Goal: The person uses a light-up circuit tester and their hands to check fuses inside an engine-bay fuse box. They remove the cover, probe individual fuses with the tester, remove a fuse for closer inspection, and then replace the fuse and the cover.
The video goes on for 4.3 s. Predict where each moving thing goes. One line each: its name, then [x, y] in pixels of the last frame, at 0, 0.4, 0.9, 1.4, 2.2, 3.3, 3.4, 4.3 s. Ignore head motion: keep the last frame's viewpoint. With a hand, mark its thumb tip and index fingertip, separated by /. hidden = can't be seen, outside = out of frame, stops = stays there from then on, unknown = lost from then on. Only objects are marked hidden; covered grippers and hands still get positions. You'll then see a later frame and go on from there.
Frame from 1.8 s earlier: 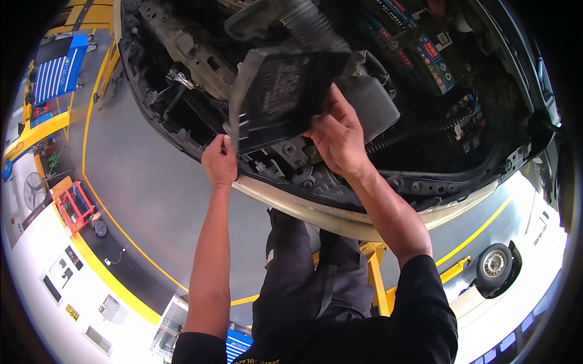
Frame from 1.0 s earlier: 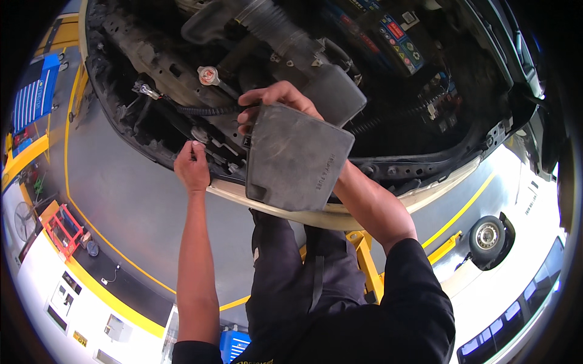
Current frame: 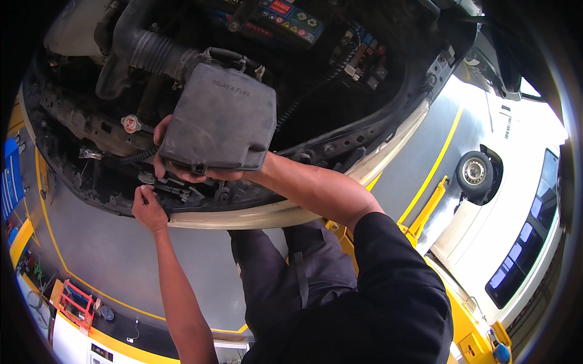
black plastic fuse box cover: [221, 118] [221, 107] [150, 119] [151, 131] [149, 137] [152, 138] [148, 139] [128, 140]
right hand: [212, 113]/[161, 138] [186, 142]/[181, 138] [179, 149]/[174, 136] [175, 147]/[175, 145] [175, 150]/[175, 147] [177, 153]/[178, 147] [177, 154]/[180, 145] [163, 155]/[155, 144]

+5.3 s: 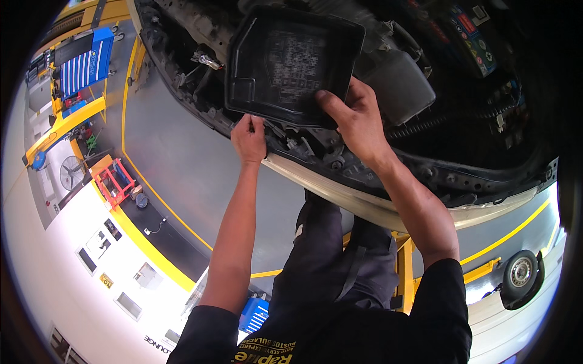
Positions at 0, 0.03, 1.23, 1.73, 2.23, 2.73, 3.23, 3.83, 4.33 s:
black plastic fuse box cover: [293, 67] [294, 67] [292, 68] [306, 66] [280, 116] [300, 123] [308, 122] [304, 124] [297, 119]
circuit tester with glass bulb: [211, 62] [211, 62] [211, 62] [211, 62] [211, 62] [211, 62] [218, 72] [244, 61] [246, 60]
left hand: [257, 115]/[257, 121] [258, 115]/[257, 121] [257, 114]/[258, 122] [255, 114]/[261, 116] [259, 118]/[263, 114] [266, 121]/[268, 121] [269, 123]/[269, 119] [263, 117]/[264, 113] [247, 92]/[242, 83]
right hand: [319, 95]/[314, 87] [319, 95]/[315, 87] [319, 94]/[313, 86] [325, 93]/[330, 85] [294, 112]/[301, 100] [234, 75]/[233, 55] [225, 80]/[226, 68] [240, 70]/[241, 70] [244, 72]/[243, 68]

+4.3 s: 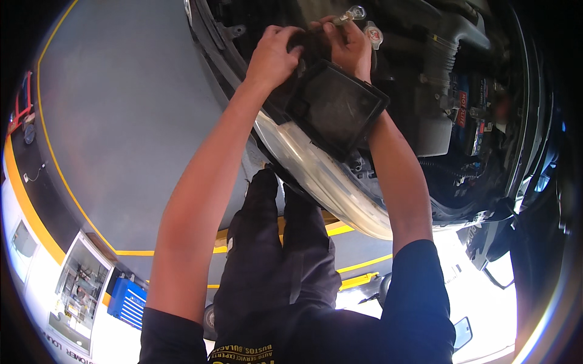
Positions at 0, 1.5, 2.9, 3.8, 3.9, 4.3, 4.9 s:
circuit tester with glass bulb: [343, 19] [487, 228] [482, 211] stops
left hand: [298, 41]/[298, 29] [314, 71]/[286, 51] [308, 69]/[292, 57] [309, 71]/[285, 55] [307, 70]/[284, 54] [304, 70]/[280, 53] [301, 67]/[278, 51]
right hand: [327, 24]/[325, 20] [480, 208]/[483, 209] [473, 194]/[474, 194] stops

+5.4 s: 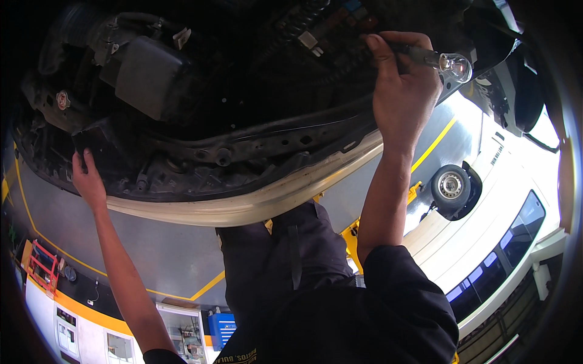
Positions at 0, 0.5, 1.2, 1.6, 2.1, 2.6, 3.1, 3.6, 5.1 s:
circuit tester with glass bulb: [429, 58] [429, 58] [427, 58] [425, 59] [424, 59] [422, 60] [422, 61] [417, 59] [487, 89]
right hand: [371, 38]/[383, 37] [370, 38]/[381, 37] [368, 40]/[378, 38] [365, 39]/[375, 38] [364, 42]/[373, 40] [366, 38]/[368, 36] [356, 42]/[368, 40] [356, 33]/[366, 31] [431, 51]/[442, 43]

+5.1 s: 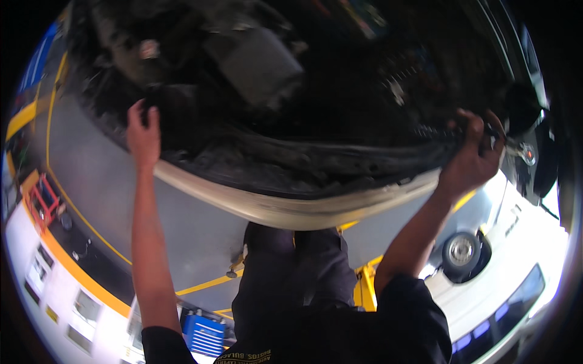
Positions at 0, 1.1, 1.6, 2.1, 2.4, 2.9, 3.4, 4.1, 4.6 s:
circuit tester with glass bulb: [507, 143] outside [175, 67] [181, 94] [172, 101] [153, 110] [146, 109] stops
left hand: [150, 108]/[140, 102] [158, 108]/[150, 103] [162, 110]/[154, 103] [155, 111]/[155, 106] [151, 115]/[152, 107] [142, 122]/[145, 107] [140, 123]/[140, 109] [140, 121]/[140, 112] [137, 119]/[136, 111]
right hand: [475, 113]/[482, 108] [141, 34]/[155, 21] [158, 94]/[167, 76] [173, 113]/[180, 99] [182, 115]/[182, 106] [178, 123]/[176, 112] [465, 28]/[469, 24] [410, 108]/[415, 101] [425, 106]/[430, 99]

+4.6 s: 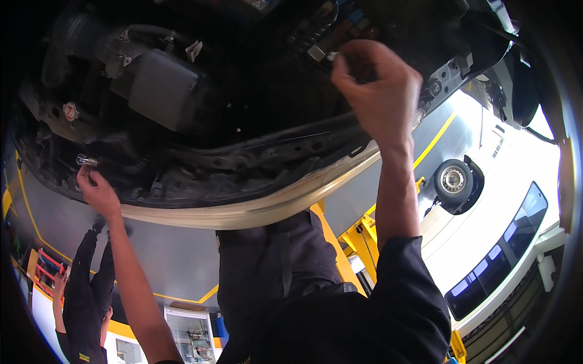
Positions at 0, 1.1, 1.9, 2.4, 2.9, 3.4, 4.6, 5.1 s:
small white fuse puller: [332, 56] [350, 49] [349, 51] [355, 47] [354, 46] [360, 47] [384, 114] [400, 225]
small red fuse: hidden hidden hidden hidden hidden hidden [375, 106] [382, 226]
left hand: [90, 169]/[87, 162] [88, 168]/[83, 162] [88, 168]/[83, 163] [88, 169]/[84, 162] [89, 168]/[84, 162] [90, 167]/[85, 161] [80, 186]/[75, 178] [373, 238]/[383, 205]
right hand: [346, 60]/[352, 50] [356, 49]/[359, 38] [357, 51]/[361, 42] [350, 53]/[358, 41] [346, 55]/[352, 36] [356, 55]/[359, 44] [385, 114]/[381, 107] [397, 237]/[394, 225]

